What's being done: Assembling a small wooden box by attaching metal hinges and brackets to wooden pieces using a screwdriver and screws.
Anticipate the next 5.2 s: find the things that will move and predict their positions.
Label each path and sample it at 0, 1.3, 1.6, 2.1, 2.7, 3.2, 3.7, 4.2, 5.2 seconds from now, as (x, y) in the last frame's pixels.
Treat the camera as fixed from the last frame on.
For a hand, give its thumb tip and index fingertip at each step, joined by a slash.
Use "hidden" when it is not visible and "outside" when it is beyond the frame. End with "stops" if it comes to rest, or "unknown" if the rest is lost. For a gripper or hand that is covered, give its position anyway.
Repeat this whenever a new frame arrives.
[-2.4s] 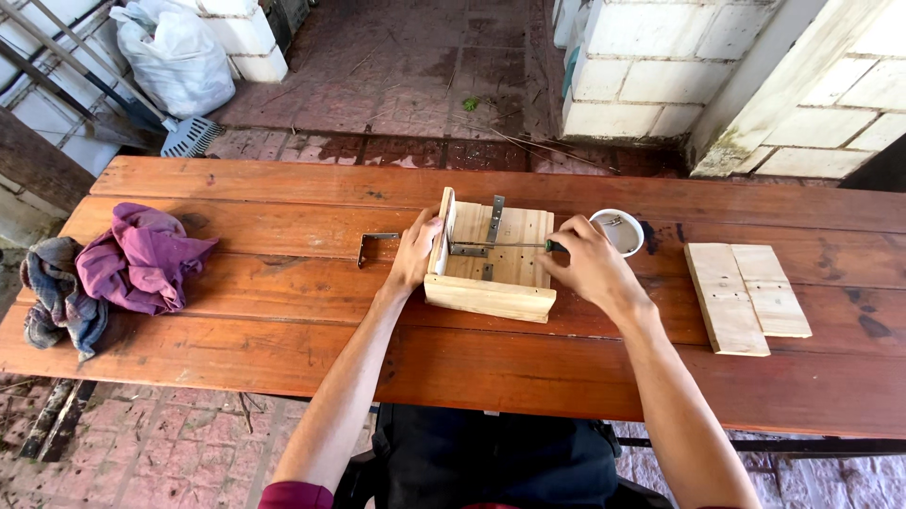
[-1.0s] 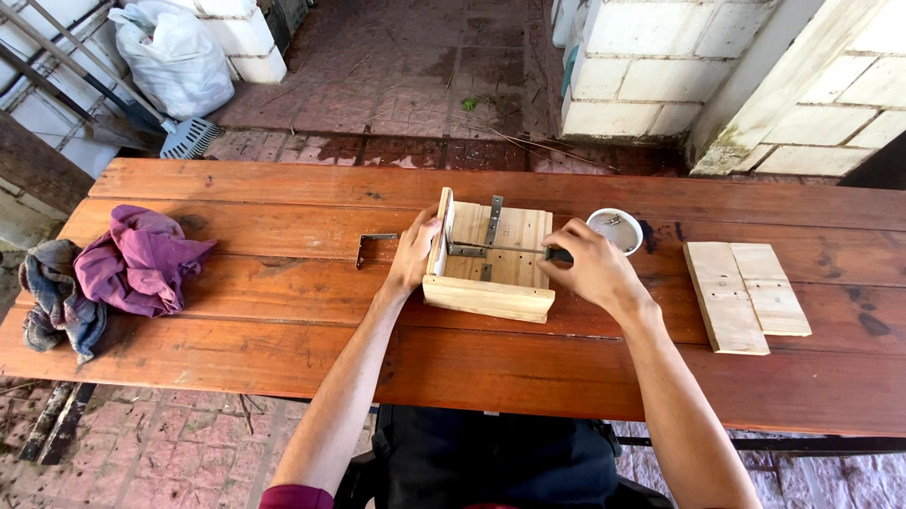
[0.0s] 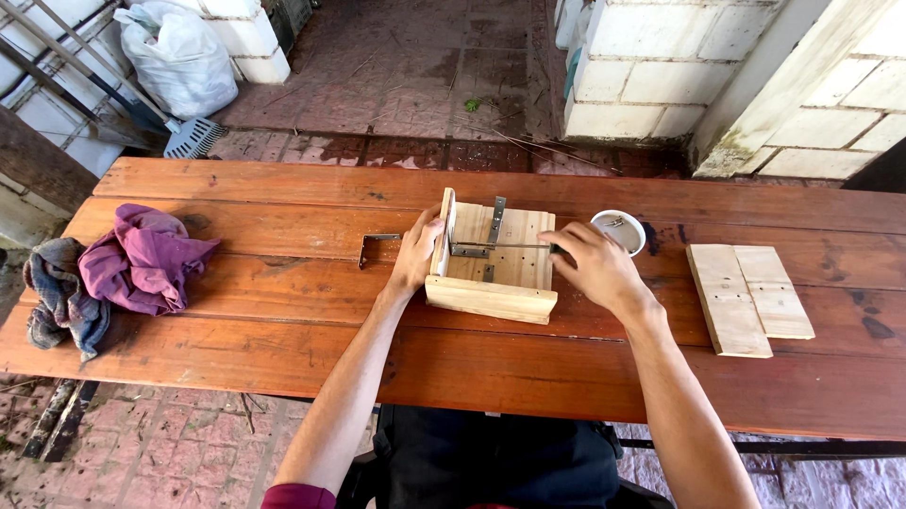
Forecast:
screwdriver with black and green handle: (532, 246) (585, 278) stops
right hand: (551, 256)/(541, 241) (565, 261)/(571, 252) (475, 242)/(474, 246) (469, 243)/(469, 247) (474, 247)/(470, 243) (473, 256)/(470, 251) (468, 245)/(469, 244) (622, 203)/(622, 197) (591, 280)/(589, 275)

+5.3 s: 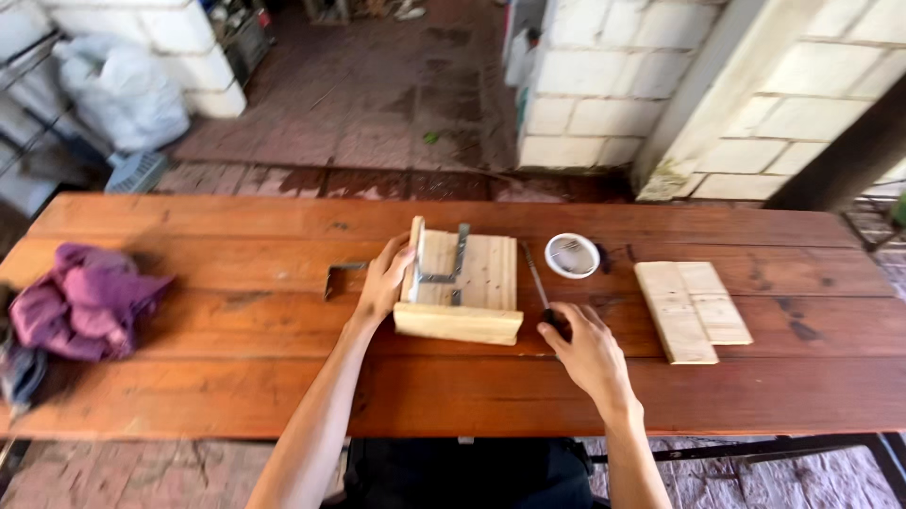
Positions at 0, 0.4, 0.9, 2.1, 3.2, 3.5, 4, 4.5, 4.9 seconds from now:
screwdriver with black and green handle: (545, 303) (537, 304) (547, 285) (547, 285) (551, 306) (589, 233) (481, 201) (473, 218) (455, 227)
small wooden side panel: (413, 260) (404, 259) (439, 247) (720, 294) stops
left hand: (415, 246)/(419, 229) (413, 264)/(411, 249) (437, 263)/(412, 222) (429, 331)/(394, 291) (419, 325)/(393, 290) (399, 234)/(413, 228) (448, 257)/(455, 236) (473, 257)/(476, 252) (471, 256)/(465, 250)
right hand: (542, 324)/(549, 306) (541, 322)/(554, 307) (502, 325)/(524, 277) (705, 311)/(746, 301) (553, 344)/(562, 309) (597, 227)/(612, 211) (500, 164)/(471, 175) (476, 177)/(470, 195) (446, 153)/(435, 177)

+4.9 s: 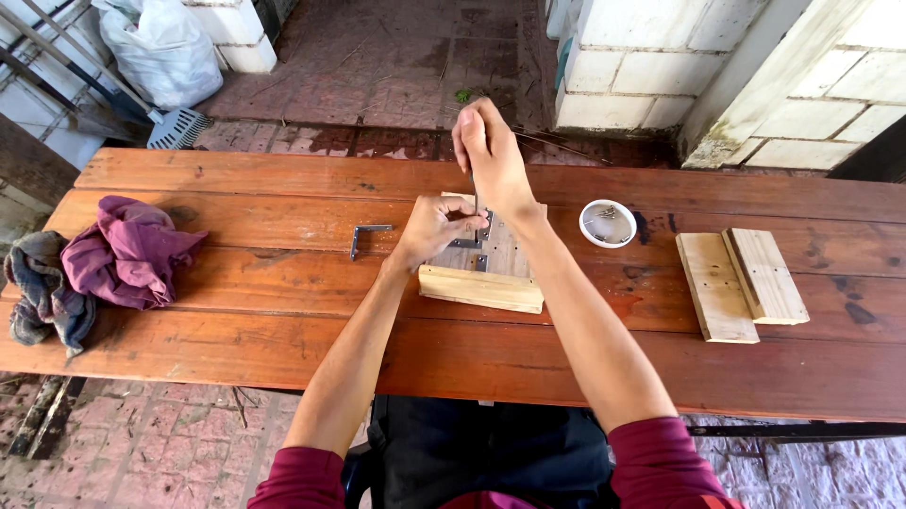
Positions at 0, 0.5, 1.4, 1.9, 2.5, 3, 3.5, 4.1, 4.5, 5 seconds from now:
screwdriver with black and green handle: (476, 191) (476, 178) (549, 212) (593, 250) (564, 224) (555, 197) (527, 229) (525, 243) stops
left hand: (493, 222)/(487, 216) (490, 219)/(484, 216) (443, 283)/(400, 256) (495, 289)/(416, 249) (439, 231)/(429, 195) (431, 200)/(430, 176) stops
right hand: (468, 110)/(456, 137) (470, 113)/(456, 145) (528, 218)/(542, 215) (544, 230)/(562, 231) (532, 230)/(557, 236) (589, 176)/(597, 164) (559, 210)/(564, 217) (562, 215)/(562, 236) (560, 220)/(562, 248) (564, 220)/(563, 252)

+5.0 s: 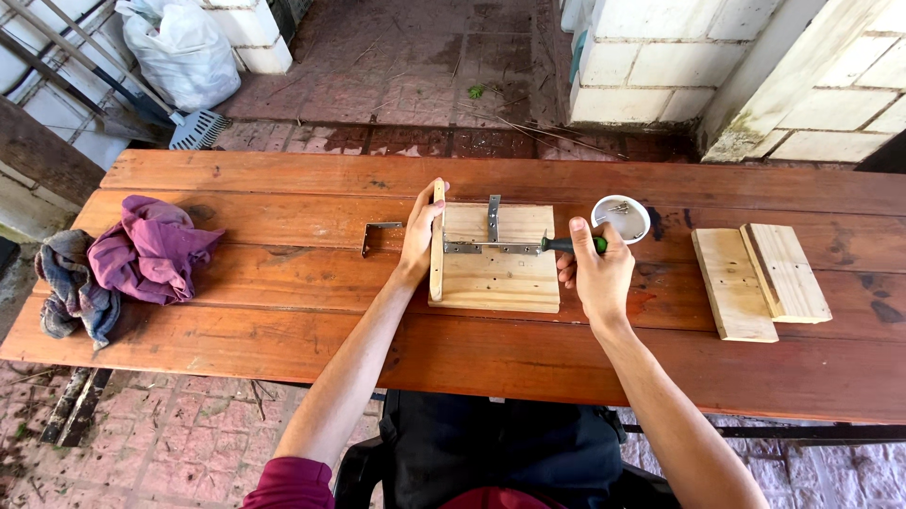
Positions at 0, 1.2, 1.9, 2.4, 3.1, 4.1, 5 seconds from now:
right hand: (577, 217)/(576, 249) (565, 263)/(563, 244) (551, 256)/(549, 252) (548, 257)/(551, 247) (548, 259)/(556, 241) (545, 259)/(550, 242) (554, 256)/(552, 244)

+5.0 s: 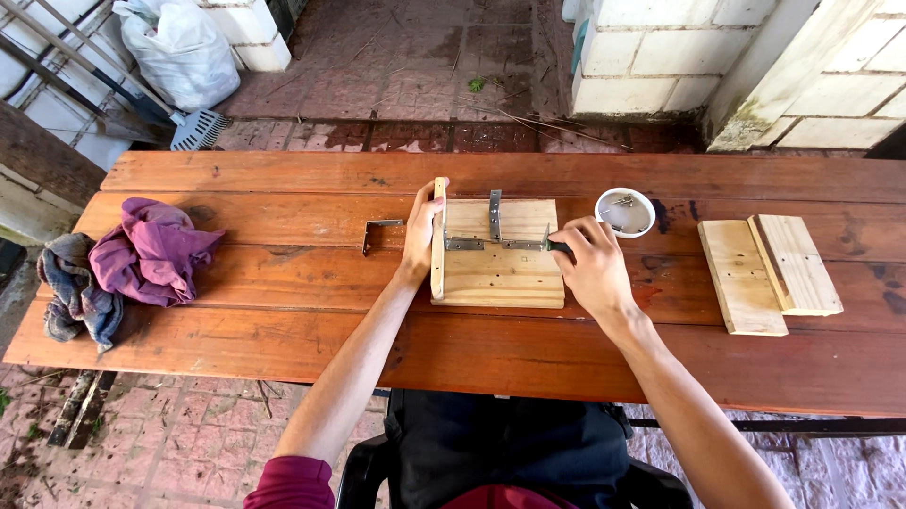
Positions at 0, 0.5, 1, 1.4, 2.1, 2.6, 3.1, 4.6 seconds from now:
screwdriver with black and green handle: (535, 245) (533, 244) (534, 249) (534, 248) (537, 246) (535, 248) (536, 249) (603, 230)
right hand: (557, 251)/(555, 239) (558, 251)/(553, 239) (547, 259)/(554, 248) (551, 259)/(558, 236) (555, 256)/(553, 241) (554, 257)/(550, 242) (553, 260)/(552, 242) (604, 259)/(613, 240)

